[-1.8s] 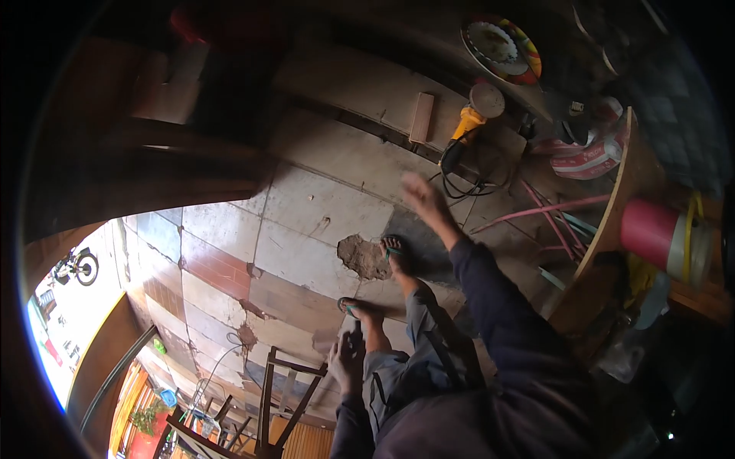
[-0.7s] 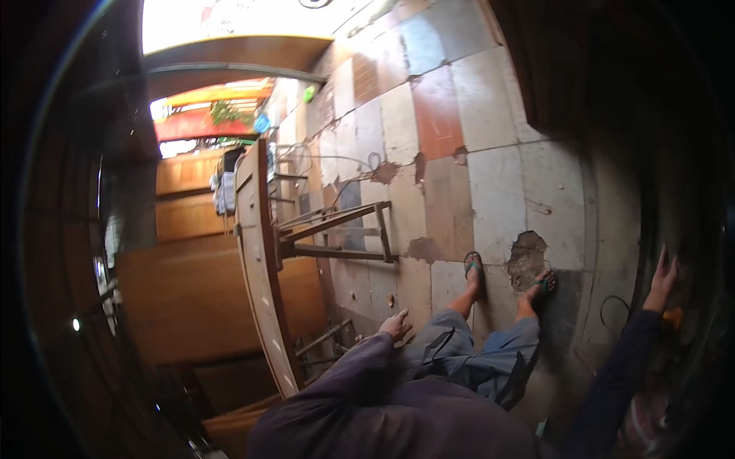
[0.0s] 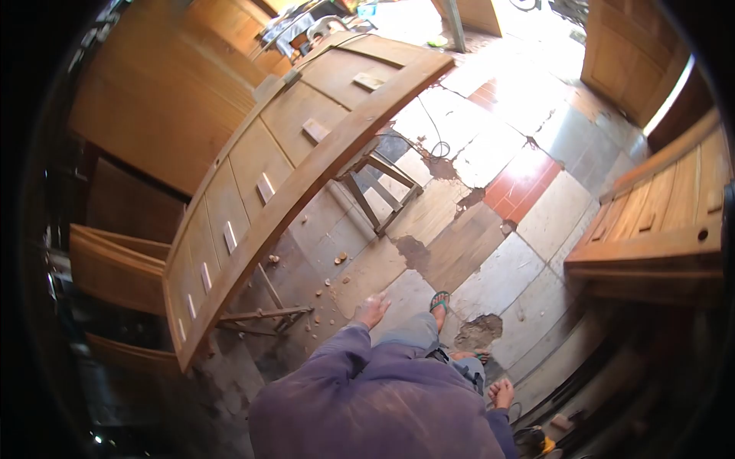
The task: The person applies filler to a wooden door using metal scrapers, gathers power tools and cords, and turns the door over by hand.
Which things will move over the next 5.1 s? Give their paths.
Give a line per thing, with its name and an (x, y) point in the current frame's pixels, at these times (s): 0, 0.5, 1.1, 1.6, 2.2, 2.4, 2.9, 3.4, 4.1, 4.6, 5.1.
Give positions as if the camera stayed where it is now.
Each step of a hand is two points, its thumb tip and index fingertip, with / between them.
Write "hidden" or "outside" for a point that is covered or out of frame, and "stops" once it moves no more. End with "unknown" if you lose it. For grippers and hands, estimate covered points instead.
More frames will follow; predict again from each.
extension cord with white socket box: (292, 78) (292, 78) (292, 78) (292, 78) (291, 75) (292, 70) (312, 48) (422, 8) (399, 100) (400, 99) hidden
left hand: (390, 303)/(385, 293) (351, 116)/(336, 105) (352, 114)/(339, 110) (350, 106)/(332, 106) (362, 76)/(338, 84) (359, 82)/(337, 90) (358, 84)/(337, 93) (359, 88)/(339, 96) (355, 91)/(339, 91) (356, 87)/(340, 91) (358, 78)/(336, 87)
right hand: (504, 380)/(505, 377) (512, 343)/(515, 341) (570, 217)/(569, 219) (502, 86)/(502, 92) (374, 34)/(374, 39) (367, 26)/(373, 32) outside outside (428, 81)/(428, 83) (436, 74)/(435, 73) (405, 34)/(398, 33)

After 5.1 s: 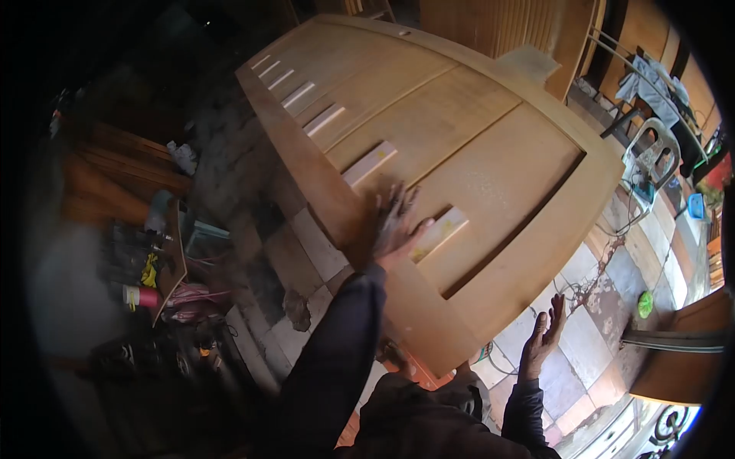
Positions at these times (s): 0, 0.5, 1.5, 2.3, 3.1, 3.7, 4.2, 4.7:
light wooden door with raised blocks: (413, 138) (413, 138) (413, 138) (413, 138) (371, 112) (376, 110) (392, 127) (344, 105)
left hand: (432, 222)/(416, 187) (412, 257)/(406, 209) (263, 224)/(278, 234) (258, 131)/(274, 134) (261, 101)/(270, 100) (269, 106)/(278, 106) (241, 79)/(243, 77) (257, 77)/(258, 76)
right hand: (542, 310)/(561, 294) (469, 282)/(499, 257) (294, 150)/(310, 125) (287, 144)/(310, 131) (317, 172)/(323, 174) (297, 167)/(311, 164) (296, 180)/(309, 169) (296, 162)/(306, 160)

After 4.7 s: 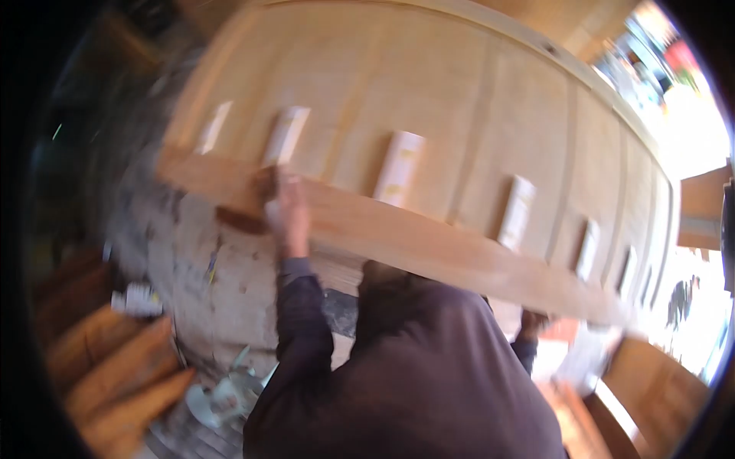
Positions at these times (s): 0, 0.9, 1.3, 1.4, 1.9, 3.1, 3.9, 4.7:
light wooden door with raised blocks: (459, 155) (486, 178) (495, 168) (497, 167) (497, 167) (478, 131) stops
left hand: (295, 179)/(279, 169) (295, 178)/(285, 165) (289, 178)/(278, 162) (287, 179)/(278, 168) (277, 196)/(269, 185) (269, 211)/(243, 210) (404, 373)/(390, 373) (455, 301)/(431, 282)
right hand: (539, 299)/(547, 288) (560, 303)/(552, 284) (565, 313)/(558, 289) (564, 310)/(558, 287) (550, 302)/(542, 287) (510, 281)/(491, 274) (503, 280)/(497, 278) (516, 368)/(514, 364)

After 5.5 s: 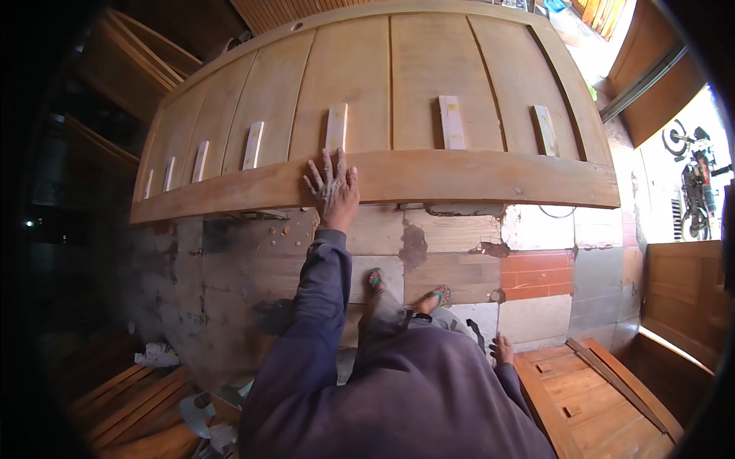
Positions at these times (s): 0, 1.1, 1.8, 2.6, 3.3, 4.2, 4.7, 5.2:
left hand: (351, 171)/(335, 151) (479, 142)/(451, 123) (605, 137)/(591, 116) (572, 57)/(556, 43) (550, 34)/(536, 28) (614, 160)/(612, 171) (622, 202)/(620, 219) (604, 242)/(597, 251)
right hand: (499, 333)/(494, 334) (608, 289)/(599, 293) (643, 246)/(635, 253) (630, 165)/(625, 174) (616, 94)/(613, 103) (579, 60)/(575, 65) (599, 106)/(597, 109) (588, 140)/(581, 142)

